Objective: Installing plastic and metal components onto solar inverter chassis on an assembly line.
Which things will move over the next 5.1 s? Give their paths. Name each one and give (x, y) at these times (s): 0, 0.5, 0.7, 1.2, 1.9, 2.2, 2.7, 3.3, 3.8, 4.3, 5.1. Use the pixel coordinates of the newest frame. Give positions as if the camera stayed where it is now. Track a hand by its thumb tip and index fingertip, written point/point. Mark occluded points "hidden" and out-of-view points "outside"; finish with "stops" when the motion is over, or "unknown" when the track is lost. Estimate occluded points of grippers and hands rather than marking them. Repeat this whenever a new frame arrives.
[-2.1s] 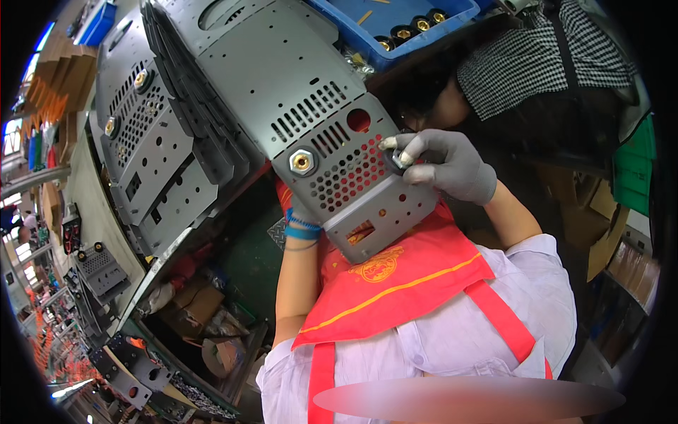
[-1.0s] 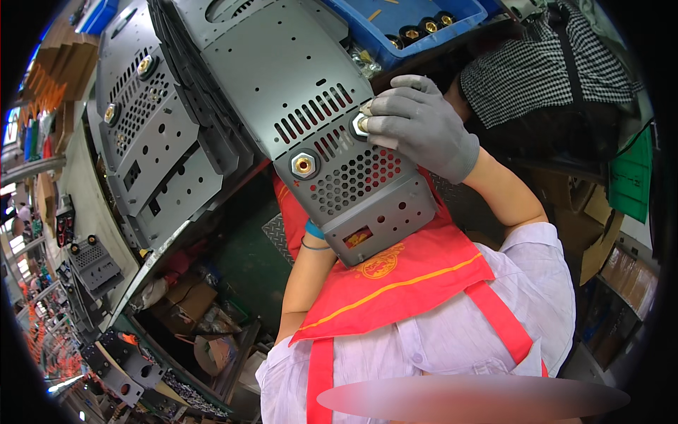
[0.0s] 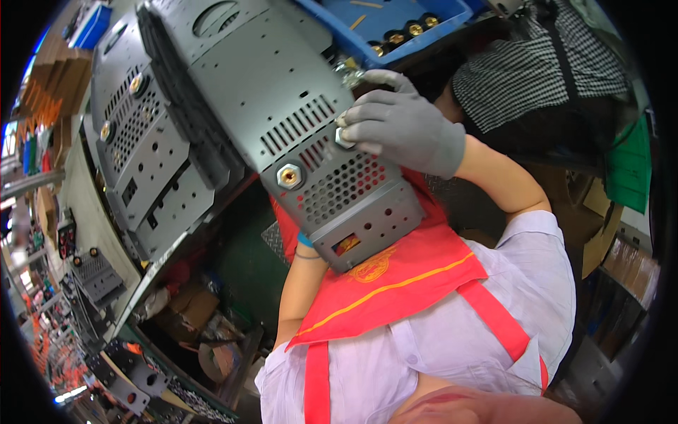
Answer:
gray perforated chassis panel: (283, 107) (285, 116) (286, 119) (198, 140) (139, 118) (137, 120) (131, 105) stops
gray perforated chassis panel: hidden hidden hidden (280, 46) (212, 40) (315, 74) (539, 135) (271, 68) (275, 76) stops
silver hex nut with black washer: (345, 137) (348, 151) (345, 151) (273, 197) (142, 99) stops
black and brass socket: (349, 140) (347, 145) (346, 148) (275, 198) (141, 99) stops
left hand: (310, 184)/(334, 166) (311, 193)/(335, 175) (300, 201)/(330, 182) (209, 306)/(186, 257) (120, 202)/(109, 186) (122, 212)/(103, 196) (459, 155)/(449, 117) (306, 176)/(293, 152) (309, 182)/(303, 163) (306, 192)/(304, 170) (330, 198)/(314, 172)
right hand: (358, 149)/(343, 134) (377, 165)/(389, 159) (366, 161)/(355, 151) (340, 107)/(328, 103) (307, 78)/(304, 98) (512, 170)/(499, 145) unknown

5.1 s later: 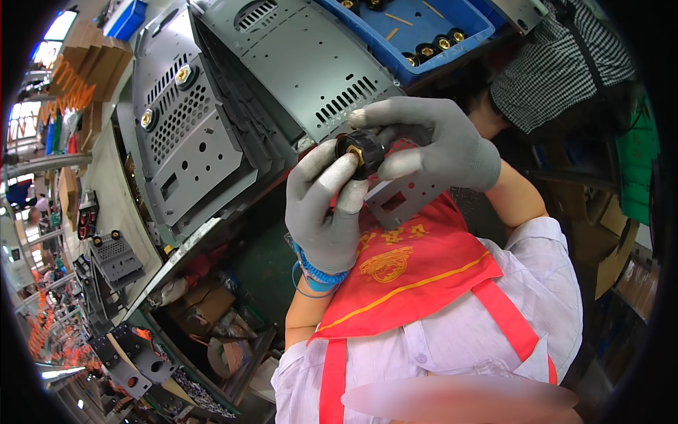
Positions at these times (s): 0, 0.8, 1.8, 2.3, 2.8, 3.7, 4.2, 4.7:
black and brass socket: (358, 155) (339, 199) (345, 141) (343, 156) (342, 163) (332, 166) hidden hidden
silver hex nut with black washer: (373, 148) (357, 109) (364, 101) (359, 117) outside (329, 169) (332, 171) (336, 177)
left hand: (366, 180)/(352, 154) (316, 210)/(348, 184) (330, 155)/(344, 144) (327, 172)/(340, 156) (322, 178)/(338, 155) (313, 176)/(332, 151) (316, 180)/(335, 156) (319, 183)/(338, 158)
right hand: (384, 169)/(357, 125) (374, 157)/(362, 152) (374, 115)/(372, 101) (368, 129)/(367, 115) (347, 4)/outside (355, 174)/(337, 162) (348, 183)/(340, 170) (352, 185)/(344, 170)

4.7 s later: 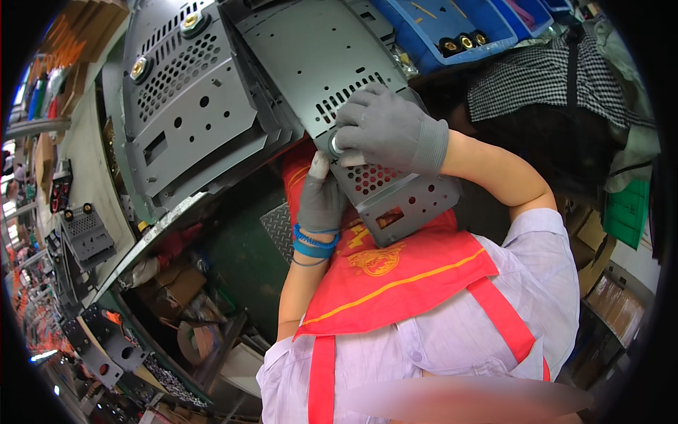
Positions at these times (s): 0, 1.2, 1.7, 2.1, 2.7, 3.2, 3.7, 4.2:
silver hex nut with black washer: (337, 144) (318, 136) (313, 138) (318, 137) (326, 135) stops
black and brass socket: hidden hidden hidden hidden hidden (383, 76) (378, 113) (343, 128)
silver hex nut with black washer: hidden hidden hidden hidden hidden hidden (387, 102) (355, 129)
left hand: (315, 152)/(336, 129) (300, 149)/(320, 125) (292, 151)/(310, 129) (293, 155)/(312, 132) (293, 164)/(307, 149) (354, 139)/(372, 100) (384, 144)/(376, 114) (342, 155)/(345, 125)
right hand: (349, 157)/(342, 141) (332, 160)/(327, 139) (326, 152)/(321, 136) (326, 161)/(322, 142) outside (400, 72)/(368, 56) (390, 78)/(369, 111) (380, 145)/(355, 128)

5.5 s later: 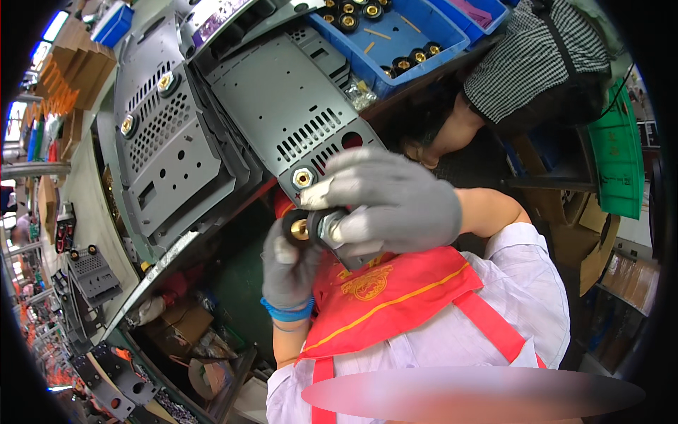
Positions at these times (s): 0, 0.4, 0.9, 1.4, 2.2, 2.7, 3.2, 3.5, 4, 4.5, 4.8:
black and brass socket: (299, 228) (332, 175) (351, 145) (352, 140) hidden hidden hidden (353, 151) stops
silver hex nut with black washer: (332, 228) (317, 103) (317, 102) (352, 141) (350, 139) (352, 144) (356, 160) (353, 151) (336, 154) (351, 146) (351, 146)
metal plate with purple circuit board: (281, 13) hidden hidden hidden hidden hidden hidden hidden hidden (247, 14) (287, 2)
left hand: (276, 250)/(302, 211) (307, 184)/(327, 173) (314, 180)/(340, 168) (306, 183)/(335, 167) (317, 183)/(343, 165) (322, 185)/(348, 169) (328, 191)/(353, 177) (328, 185)/(353, 171) (328, 178)/(351, 165) (233, 293)/(260, 272) (102, 343)/(129, 323)
right hand: (346, 230)/(341, 213) (329, 115)/(325, 104) (326, 113)/(324, 101) (366, 156)/(356, 141) (358, 158)/(359, 143) (362, 163)/(361, 144) (366, 174)/(367, 155) (373, 158)/(374, 152) (357, 163)/(339, 157) (268, 24)/(267, 31) (256, 27)/(286, 35)

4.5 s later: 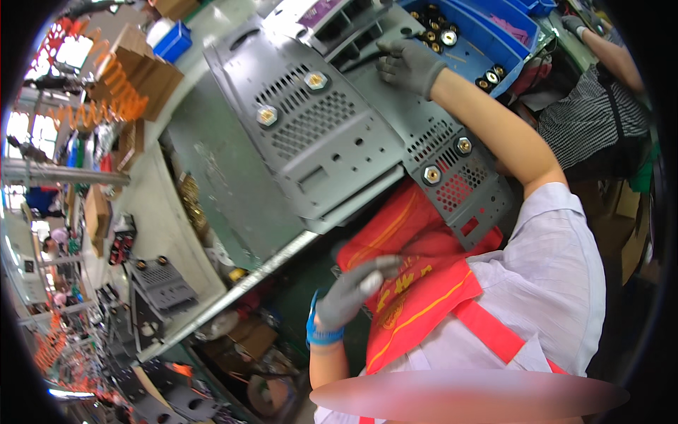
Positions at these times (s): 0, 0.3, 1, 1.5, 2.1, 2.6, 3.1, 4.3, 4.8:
metal plate with purple circuit board: (316, 15) (316, 15) (323, 17) (334, 27) outside (38, 129) (68, 309) (121, 272) (111, 268)
metal plate with purple circuit board: (366, 32) (386, 24) (385, 23) (391, 22) (402, 31) outside outside (137, 205) (132, 204)
left hand: (380, 278)/(394, 260) (225, 351)/(262, 323) outside/(301, 11) (339, 5)/(326, 20) outside (54, 150)/(61, 115) (93, 324)/(87, 305) (123, 283)/(131, 277) (124, 290)/(135, 292)
right hand: (380, 43)/(373, 49) (358, 44)/(378, 54) (354, 55)/(394, 60) (355, 62)/(386, 56) (376, 38)/(358, 31) (423, 17)/(428, 22) outside (161, 199)/(170, 200) (155, 205)/(167, 208)

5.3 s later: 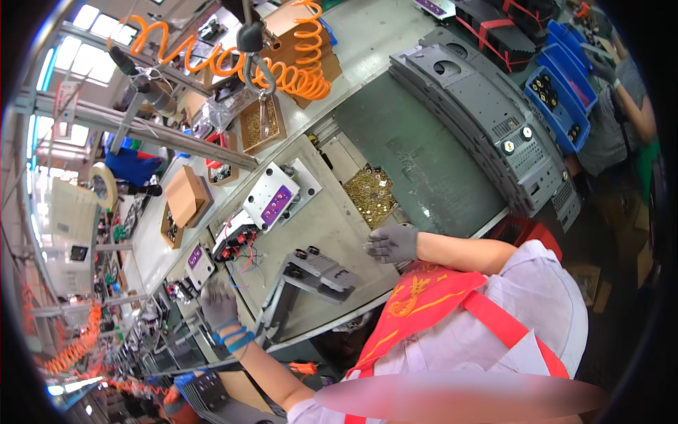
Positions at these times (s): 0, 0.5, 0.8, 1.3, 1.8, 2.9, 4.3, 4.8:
pneumatic ratchet wrench: (143, 85) (143, 85) (173, 61) (212, 36) (285, 63) (619, 171) (569, 138) (567, 140)
left hand: (203, 290)/(208, 281) (273, 142)/(279, 137) (229, 68)/(232, 60) (240, 34)/(236, 42) (323, 83)/(312, 92) (553, 161)/(535, 142) (507, 180)/(491, 176) (508, 178)/(495, 174)
right hand: (371, 233)/(370, 237) (545, 200)/(533, 200) (590, 198)/(584, 191) (565, 219)/(561, 215) (549, 185)/(538, 182) (564, 176)/(554, 170) (559, 159)/(558, 152) (557, 163)/(558, 157)

